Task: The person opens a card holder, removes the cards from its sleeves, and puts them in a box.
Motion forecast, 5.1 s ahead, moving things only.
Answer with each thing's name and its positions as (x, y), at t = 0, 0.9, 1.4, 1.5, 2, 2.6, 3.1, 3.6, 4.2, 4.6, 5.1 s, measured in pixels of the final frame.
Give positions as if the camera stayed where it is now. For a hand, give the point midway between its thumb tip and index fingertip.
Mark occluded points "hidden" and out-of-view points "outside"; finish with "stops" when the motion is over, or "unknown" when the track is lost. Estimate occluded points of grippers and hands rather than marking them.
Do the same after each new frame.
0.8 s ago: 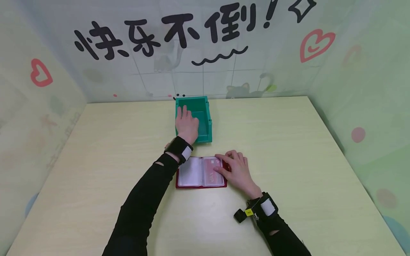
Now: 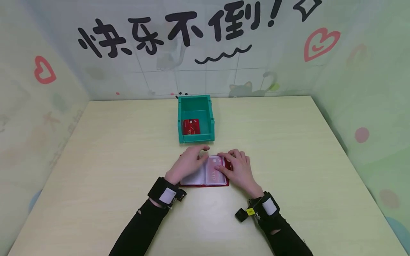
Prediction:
red VIP card: (215, 170) (215, 170) (215, 170) (215, 170) (213, 170) (212, 170) (209, 170) (201, 170) (193, 133) (197, 121) (196, 125)
left hand: (206, 152) (197, 159) (201, 161) (201, 162) (201, 164) (203, 166) (201, 165) (197, 158) (191, 127) (193, 115) (190, 120)

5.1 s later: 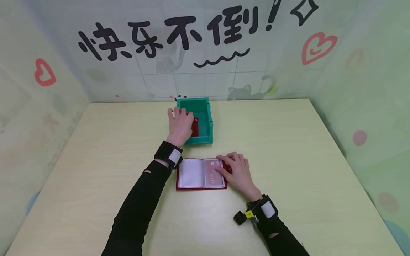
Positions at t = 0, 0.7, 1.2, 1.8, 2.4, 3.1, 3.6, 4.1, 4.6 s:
red VIP card: (213, 173) (213, 173) (213, 173) (213, 173) (213, 173) (212, 174) (210, 173) (202, 172) (191, 149)
left hand: (188, 122) (184, 127) (201, 143) (202, 153) (198, 166) (199, 165) (201, 168) (197, 164) (189, 138)

